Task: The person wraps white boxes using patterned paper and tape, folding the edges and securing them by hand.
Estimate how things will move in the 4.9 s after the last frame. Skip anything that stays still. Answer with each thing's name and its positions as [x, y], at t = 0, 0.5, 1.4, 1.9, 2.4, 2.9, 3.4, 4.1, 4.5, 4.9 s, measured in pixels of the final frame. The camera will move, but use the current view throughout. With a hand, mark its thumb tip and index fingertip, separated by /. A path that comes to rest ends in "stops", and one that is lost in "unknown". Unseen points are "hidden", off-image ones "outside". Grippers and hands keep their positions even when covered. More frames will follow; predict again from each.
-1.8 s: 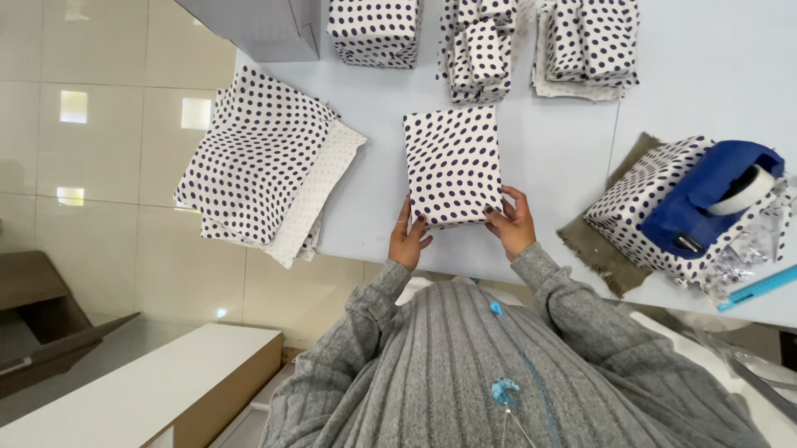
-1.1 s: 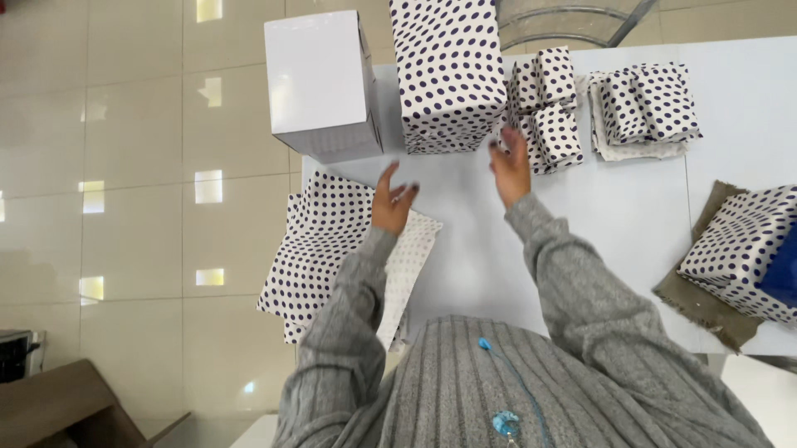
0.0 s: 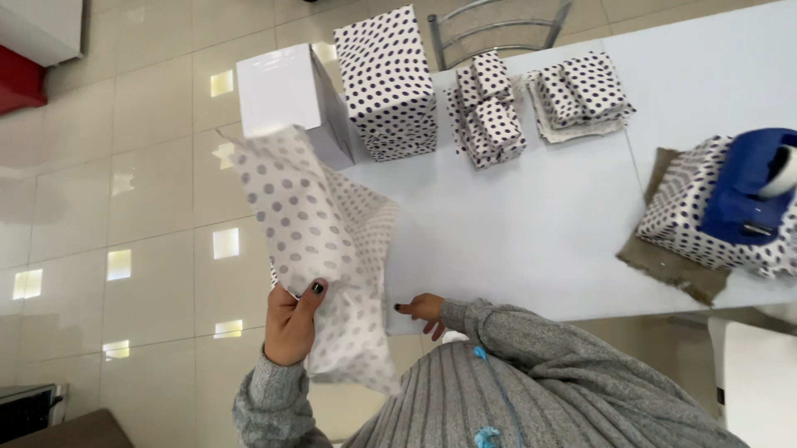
polka-dot wrapping paper sheet: [318, 249] [426, 208] [545, 209] [528, 197] [528, 197] [528, 197] [528, 197] [523, 289] [529, 295] [536, 297]
white cardboard box: [281, 95] [281, 95] [281, 95] [281, 95] [275, 94] [245, 160] [484, 275] [561, 223] [552, 236] [552, 245]
left hand: [322, 278]/[318, 277] [428, 269]/[451, 231] [486, 320]/[479, 333] [260, 161]/[273, 183] [261, 147]/[271, 173] [229, 211]/[228, 196] [429, 257]/[431, 209] [485, 340]/[480, 337] [498, 347]/[495, 343] [503, 331]/[502, 325]
right hand: [397, 304]/[411, 300] [539, 257]/[533, 235] [617, 184]/[635, 155] [441, 181]/[444, 159] [422, 217]/[427, 201] [446, 230]/[452, 211] [544, 290]/[538, 248] [594, 232]/[581, 242] [591, 241]/[572, 250] [597, 272]/[607, 252]

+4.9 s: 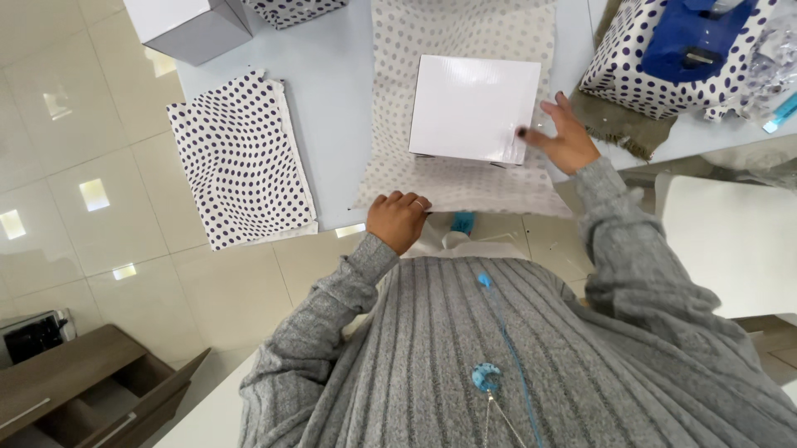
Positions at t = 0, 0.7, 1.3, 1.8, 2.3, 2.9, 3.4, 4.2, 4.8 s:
polka-dot wrapping paper sheet: [461, 172] [454, 42] [454, 42] [454, 42] [454, 42] [454, 42] [452, 45] [447, 48] [444, 75]
white cardboard box: [474, 109] [476, 109] [462, 122] [466, 125] [466, 121] [464, 120] [461, 97] stops
left hand: [425, 210]/[424, 205] [384, 94]/[404, 105] [402, 152]/[405, 137] [409, 160]/[409, 146] [412, 156]/[411, 143] [403, 153]/[405, 144] [360, 133]/[359, 131] [472, 175]/[474, 135] [464, 155]/[470, 127]
right hand: [519, 134]/[538, 111] [536, 78]/[548, 67] [508, 86]/[521, 94] [513, 94]/[520, 105] [510, 96]/[513, 113] [514, 109]/[516, 117] [543, 134]/[543, 132] [500, 127]/[494, 63] [480, 25]/[470, 26]

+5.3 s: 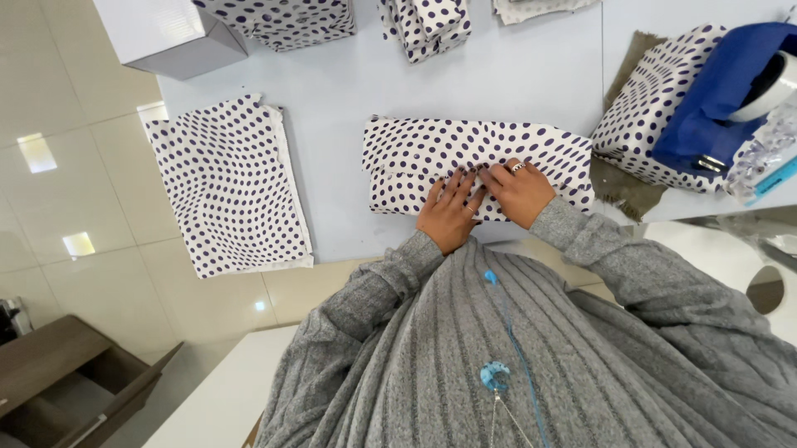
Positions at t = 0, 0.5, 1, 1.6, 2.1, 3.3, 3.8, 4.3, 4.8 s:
polka-dot wrapping paper sheet: [477, 159] [482, 163] [484, 152] [485, 149] [483, 150] [478, 149] [491, 117] stops
piece of clear tape: hidden hidden hidden [708, 172] [695, 178] [525, 156] hidden hidden hidden
piece of clear tape: hidden hidden hidden hidden hidden hidden hidden [712, 145] [690, 184]
left hand: [480, 215]/[485, 186] [485, 214]/[489, 184] [495, 204]/[494, 171] [498, 202]/[495, 167] [497, 204]/[494, 169] [491, 204]/[489, 163] [498, 177]/[493, 138] [465, 186]/[468, 166] [465, 187]/[467, 168]
right hand: [495, 185]/[489, 176] [719, 177]/[706, 174] [732, 145]/[722, 150] [705, 181]/[702, 182] [690, 184]/[694, 177] [533, 172]/[539, 169] [553, 166]/[561, 135] [716, 151]/[710, 154] [688, 195]/[686, 205]

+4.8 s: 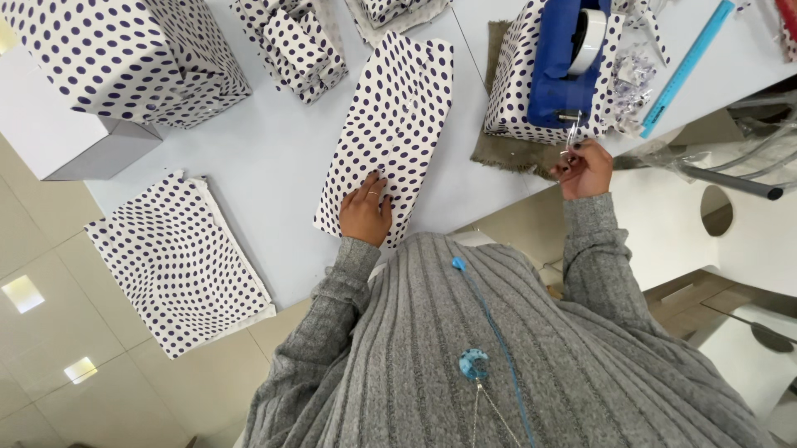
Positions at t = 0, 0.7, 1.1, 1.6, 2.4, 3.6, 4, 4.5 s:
polka-dot wrapping paper sheet: [389, 134] [388, 136] [385, 131] [386, 129] [383, 131] [394, 139] [385, 143] [385, 151]
piece of clear tape: [570, 134] [567, 138] [506, 145] [374, 167] hidden hidden hidden hidden
left hand: [388, 197]/[384, 180] [388, 197]/[384, 183] [388, 196]/[385, 179] [382, 189]/[355, 163] [377, 188]/[366, 163] [342, 176]/[326, 157] [328, 179]/[327, 178] [363, 102]/[362, 80]
right hand: [573, 144]/[575, 153] [568, 139]/[562, 142] [504, 152]/[505, 156] [386, 175]/[374, 153] [385, 148]/[393, 139] [434, 200]/[437, 182] [444, 200]/[431, 156] [407, 106]/[406, 79]

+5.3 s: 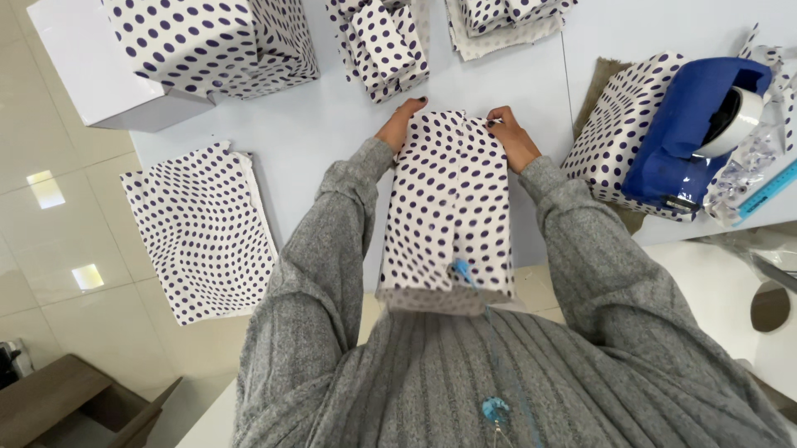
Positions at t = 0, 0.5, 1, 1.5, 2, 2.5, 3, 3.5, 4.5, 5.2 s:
polka-dot wrapping paper sheet: [448, 209] [457, 263] [442, 205] [447, 213] [443, 201] [446, 206] [451, 223] [448, 217] [443, 201] [448, 203]
white cardboard box: hidden [448, 203] [439, 245] hidden hidden hidden hidden hidden hidden hidden
left hand: [426, 100]/[424, 99] [358, 176]/[371, 166] [443, 278]/[393, 211] [431, 245]/[422, 245] [421, 237]/[413, 200] [416, 190]/[407, 140] [420, 234]/[445, 205] [424, 245]/[429, 229] [490, 284]/[482, 221] [501, 285]/[484, 226]
right hand: [483, 129]/[482, 124] [508, 161]/[494, 132] [481, 267]/[477, 193] [488, 231]/[493, 242] [479, 229]/[488, 202] [468, 180]/[455, 141] [486, 214]/[452, 199] [481, 232]/[486, 233] [574, 206]/[562, 194] [704, 214]/[701, 221]

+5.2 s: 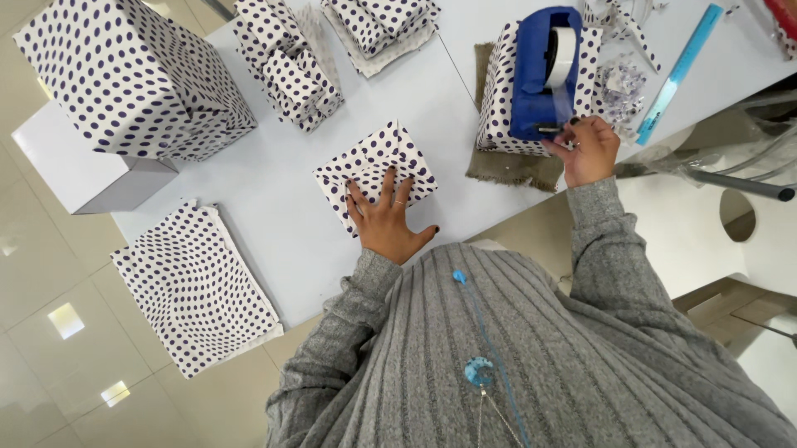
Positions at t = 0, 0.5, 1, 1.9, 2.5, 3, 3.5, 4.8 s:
polka-dot wrapping paper sheet: [375, 172] [376, 173] [376, 175] [371, 174] [374, 181] [377, 183] [373, 175] [378, 201]
piece of clear tape: [563, 107] [549, 150] [548, 151] [419, 152] [359, 175] [363, 171] hidden hidden
left hand: [440, 227]/[409, 181] [431, 227]/[408, 182] [431, 227]/[409, 181] [424, 230]/[402, 173] [424, 231]/[403, 176] [377, 190]/[339, 167] [327, 229]/[343, 220] [382, 256]/[346, 208]
right hand: [570, 121]/[571, 127] [548, 162]/[548, 162] [545, 158]/[550, 148] [431, 161]/[423, 131] [378, 165]/[380, 156] [397, 151]/[406, 136] [442, 183]/[431, 171] [416, 241]/[397, 197]

